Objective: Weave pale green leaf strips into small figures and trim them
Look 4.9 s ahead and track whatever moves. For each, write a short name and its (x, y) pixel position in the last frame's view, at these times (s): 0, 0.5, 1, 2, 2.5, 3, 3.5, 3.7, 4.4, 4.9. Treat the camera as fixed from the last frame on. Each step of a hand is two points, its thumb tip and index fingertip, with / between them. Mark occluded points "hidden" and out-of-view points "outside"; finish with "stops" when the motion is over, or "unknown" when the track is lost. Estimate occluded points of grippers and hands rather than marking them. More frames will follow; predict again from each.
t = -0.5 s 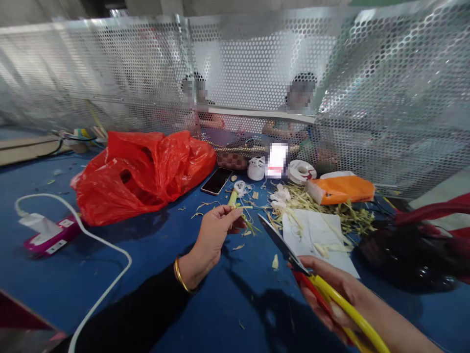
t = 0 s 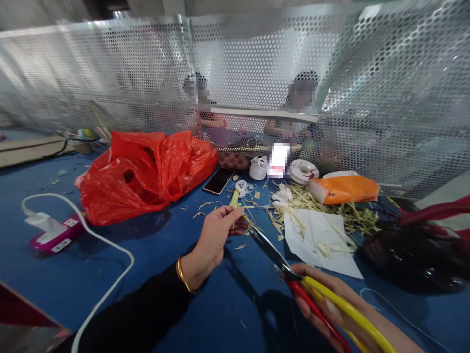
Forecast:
small woven pale green leaf figure: (245, 218) (247, 220) (248, 221) (269, 251) (285, 275) (287, 281) (287, 288) (288, 289) (288, 286) (287, 282)
scissors with red and yellow handles: (297, 279) (295, 279) (294, 278) (319, 246) (328, 245) stops
left hand: (246, 209)/(241, 214) (249, 212)/(244, 218) (249, 211)/(244, 217) (274, 241)/(266, 245) (290, 260)/(286, 272) (290, 279)/(286, 279) (292, 284)/(286, 289) (294, 288)/(286, 292) (291, 273)/(284, 276) (290, 262)/(284, 274)
right hand: (318, 296)/(288, 269) (306, 290)/(286, 272) (299, 291)/(282, 275) (320, 255)/(322, 251) (292, 268)/(291, 277) (292, 268)/(291, 273) (293, 274)/(291, 284) (293, 275)/(290, 285) (294, 275)/(290, 284) (290, 272)/(291, 280)

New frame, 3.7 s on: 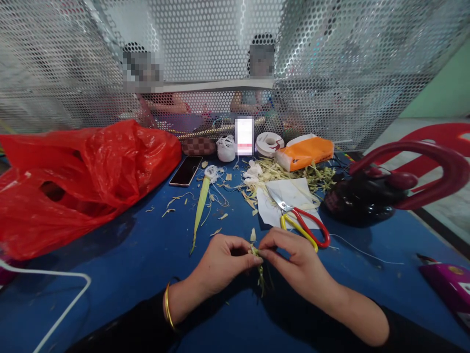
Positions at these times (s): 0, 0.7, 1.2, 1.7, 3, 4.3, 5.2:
small woven pale green leaf figure: (258, 262) (258, 260) (257, 256) (256, 251) (227, 220) stops
scissors with red and yellow handles: (290, 212) (290, 212) (290, 212) (290, 212) (298, 204) (274, 243) (273, 242)
left hand: (264, 259)/(259, 265) (260, 246)/(255, 251) (258, 237)/(255, 249) (261, 244)/(254, 248) (229, 210)/(227, 216) stops
right hand: (261, 249)/(260, 257) (263, 248)/(261, 257) (260, 245)/(262, 253) (260, 244)/(262, 250) (295, 216)/(290, 199) (271, 260)/(259, 239) (271, 261)/(258, 238)

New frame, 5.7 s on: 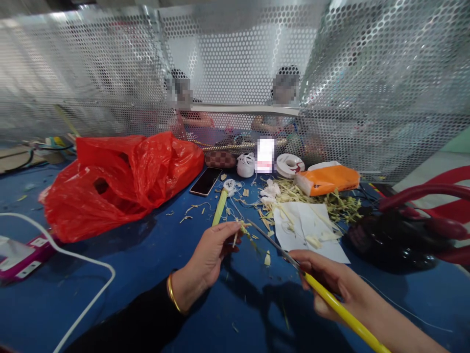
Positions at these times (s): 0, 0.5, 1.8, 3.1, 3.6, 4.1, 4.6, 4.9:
small woven pale green leaf figure: (245, 232) (243, 230) (247, 237) (246, 235) (242, 235) (262, 268) (275, 293) (276, 297)
scissors with red and yellow handles: (302, 272) (286, 286) (280, 288) (279, 287) (281, 292) (309, 256) (294, 267) (295, 267)
left hand: (243, 223)/(243, 230) (242, 221)/(241, 225) (243, 226)/(242, 229) (244, 225)/(239, 227) (237, 221)/(235, 224) (264, 248)/(262, 240) (284, 299)/(280, 261) (289, 293)/(281, 261)
right hand: (303, 303)/(283, 260) (290, 321)/(272, 279) (279, 315)/(269, 296) (280, 313)/(264, 288) (283, 323)/(273, 303) (296, 276)/(291, 243) (275, 283)/(272, 259) (275, 282)/(274, 260)

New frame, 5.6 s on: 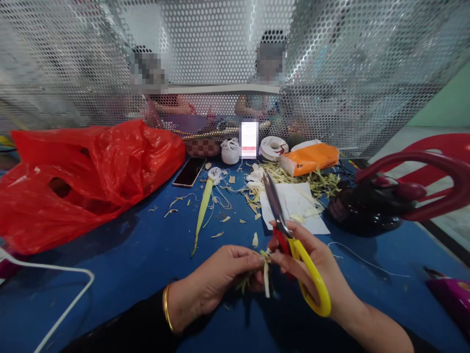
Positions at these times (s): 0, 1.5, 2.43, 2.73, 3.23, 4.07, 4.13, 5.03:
small woven pale green leaf figure: (262, 262) (232, 222) (230, 229) (230, 230) (230, 229) (231, 229) (231, 229) (225, 224)
scissors with red and yellow handles: (287, 236) hidden hidden hidden (290, 259) (292, 260) (292, 260) (273, 246)
left hand: (268, 259)/(267, 273) (239, 223)/(239, 222) (243, 227)/(238, 230) (242, 226)/(240, 229) (241, 227)/(241, 229) (240, 227)/(240, 230) (240, 227)/(240, 230) (231, 218)/(230, 218)

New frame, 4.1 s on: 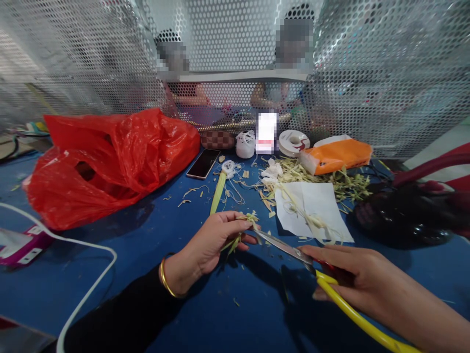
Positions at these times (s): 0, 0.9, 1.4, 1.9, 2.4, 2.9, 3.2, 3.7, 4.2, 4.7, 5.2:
small woven pale green leaf figure: (245, 224) (238, 218) (239, 225) (240, 225) (249, 229) (249, 235) (248, 232) (254, 237) (260, 238) stops
scissors with red and yellow handles: (314, 265) (290, 247) (289, 247) (277, 230) stops
left hand: (255, 223)/(255, 226) (245, 212)/(244, 212) (249, 217)/(246, 219) (250, 218)/(247, 218) (259, 224)/(255, 222) (260, 225)/(255, 231) (256, 221)/(257, 228) (258, 223)/(257, 232) (261, 227)/(259, 228) (259, 226)/(258, 231) (259, 225)/(257, 232)
right hand: (310, 287)/(291, 251) (299, 256)/(295, 238) (261, 245)/(253, 241) (298, 209)/(295, 213) (263, 224)/(264, 224) (266, 233)/(258, 233) (269, 226)/(266, 223) (266, 227)/(264, 232) (263, 229)/(263, 236) stops

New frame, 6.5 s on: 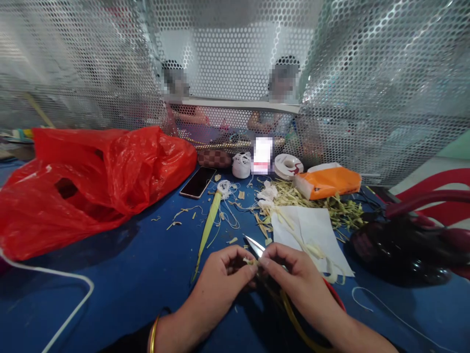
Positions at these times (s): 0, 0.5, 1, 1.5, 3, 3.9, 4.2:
small woven pale green leaf figure: (255, 267) (256, 274) (255, 278) (252, 277) (252, 273) (255, 259) (259, 251)
left hand: (263, 263)/(257, 265) (259, 264)/(256, 271) (252, 268)/(255, 278) (252, 265)/(254, 275) (254, 258)/(252, 265) (262, 258)/(256, 263) (261, 258)/(256, 264)

